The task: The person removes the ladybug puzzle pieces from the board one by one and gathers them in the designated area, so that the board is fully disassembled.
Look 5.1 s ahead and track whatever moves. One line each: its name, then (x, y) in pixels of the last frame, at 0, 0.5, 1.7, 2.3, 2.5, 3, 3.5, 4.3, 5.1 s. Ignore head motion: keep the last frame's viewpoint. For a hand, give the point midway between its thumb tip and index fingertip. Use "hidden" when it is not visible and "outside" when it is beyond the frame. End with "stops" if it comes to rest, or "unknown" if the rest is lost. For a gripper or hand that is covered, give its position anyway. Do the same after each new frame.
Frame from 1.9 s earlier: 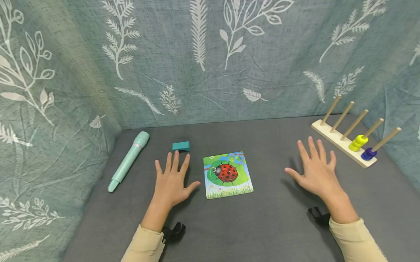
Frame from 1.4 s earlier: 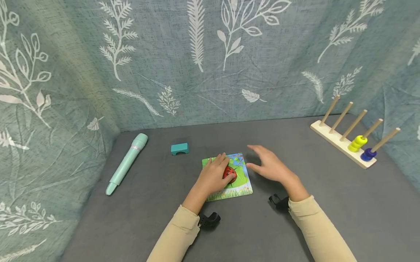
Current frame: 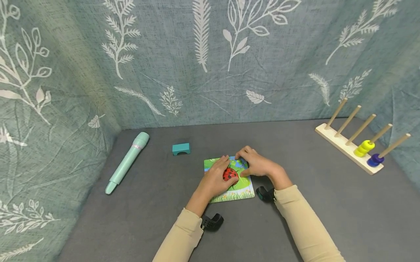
blue and green corner puzzle piece: (237, 163) (237, 164) (239, 162) (253, 157) (264, 157) (292, 155) (312, 154) stops
right hand: (228, 166) (229, 166) (231, 160) (246, 156) (256, 155) (282, 153) (303, 152) (305, 151) (300, 147)

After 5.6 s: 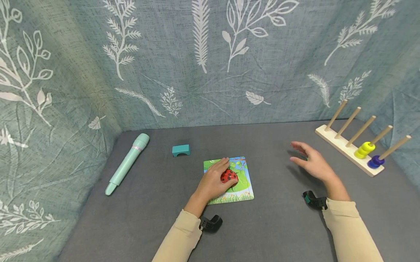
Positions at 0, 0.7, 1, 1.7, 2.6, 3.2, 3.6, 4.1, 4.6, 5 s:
blue, green and red edge puzzle piece: hidden (225, 166) (225, 166) (225, 166) (225, 166) (225, 167) (225, 166) (227, 163) (237, 160) (262, 155)
left hand: (225, 170) (216, 170) unknown
right hand: (280, 150) (239, 159) (227, 160) (219, 165) (217, 165) (218, 167) (218, 165) (220, 163) (231, 159) (255, 154)

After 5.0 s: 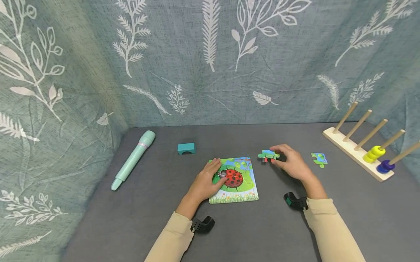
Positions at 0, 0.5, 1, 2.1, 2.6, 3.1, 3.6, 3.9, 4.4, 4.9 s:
blue, green and red edge puzzle piece: (268, 155) (292, 155) (296, 157) stops
right hand: (260, 154) (283, 154) (288, 156) (289, 155) (285, 152) (270, 154) (240, 162) (224, 165) (211, 171) (212, 167)

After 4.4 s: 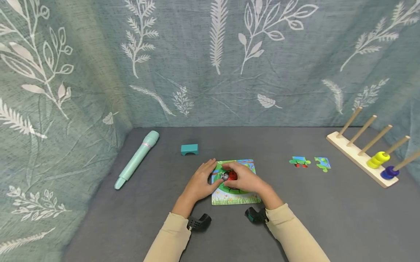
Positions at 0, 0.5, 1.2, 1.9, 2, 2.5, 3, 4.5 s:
green corner puzzle piece with ladybug head: (221, 167) (222, 168) (221, 167) (221, 167) (221, 167) (231, 162) (254, 155) (277, 161)
right hand: (214, 172) (215, 169) (215, 167) (215, 166) (216, 165) (224, 160) (247, 154) (271, 158)

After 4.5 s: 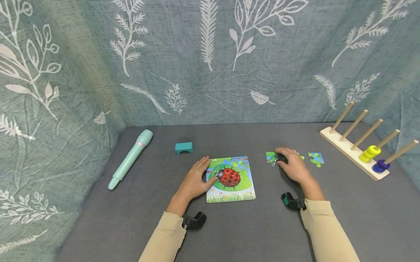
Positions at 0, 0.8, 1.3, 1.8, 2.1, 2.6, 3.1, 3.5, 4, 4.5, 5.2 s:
red and light green edge puzzle piece: (241, 177) (241, 177) (241, 177) (241, 177) (242, 178) (242, 177) (243, 176) (247, 173) (279, 172) (312, 174) (320, 175)
right hand: (266, 155) (240, 166) (234, 176) (235, 177) (235, 177) (235, 175) (236, 175) (242, 172) (271, 170) (304, 172) (311, 173)

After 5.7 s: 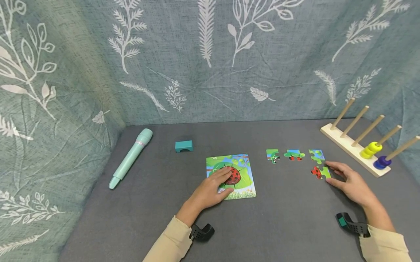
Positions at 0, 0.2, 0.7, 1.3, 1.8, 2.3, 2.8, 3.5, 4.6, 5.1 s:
red black-spotted center puzzle piece: (231, 178) (231, 178) (231, 178) (231, 178) (231, 178) (231, 178) (229, 174) (229, 173) (253, 166) (282, 165)
left hand: (224, 179) (224, 179) (223, 180) (223, 178) (216, 174) stops
right hand: (313, 168) (312, 168) (307, 166) (270, 168) (236, 171) (224, 172) (224, 175) (223, 172) (247, 164) (274, 163)

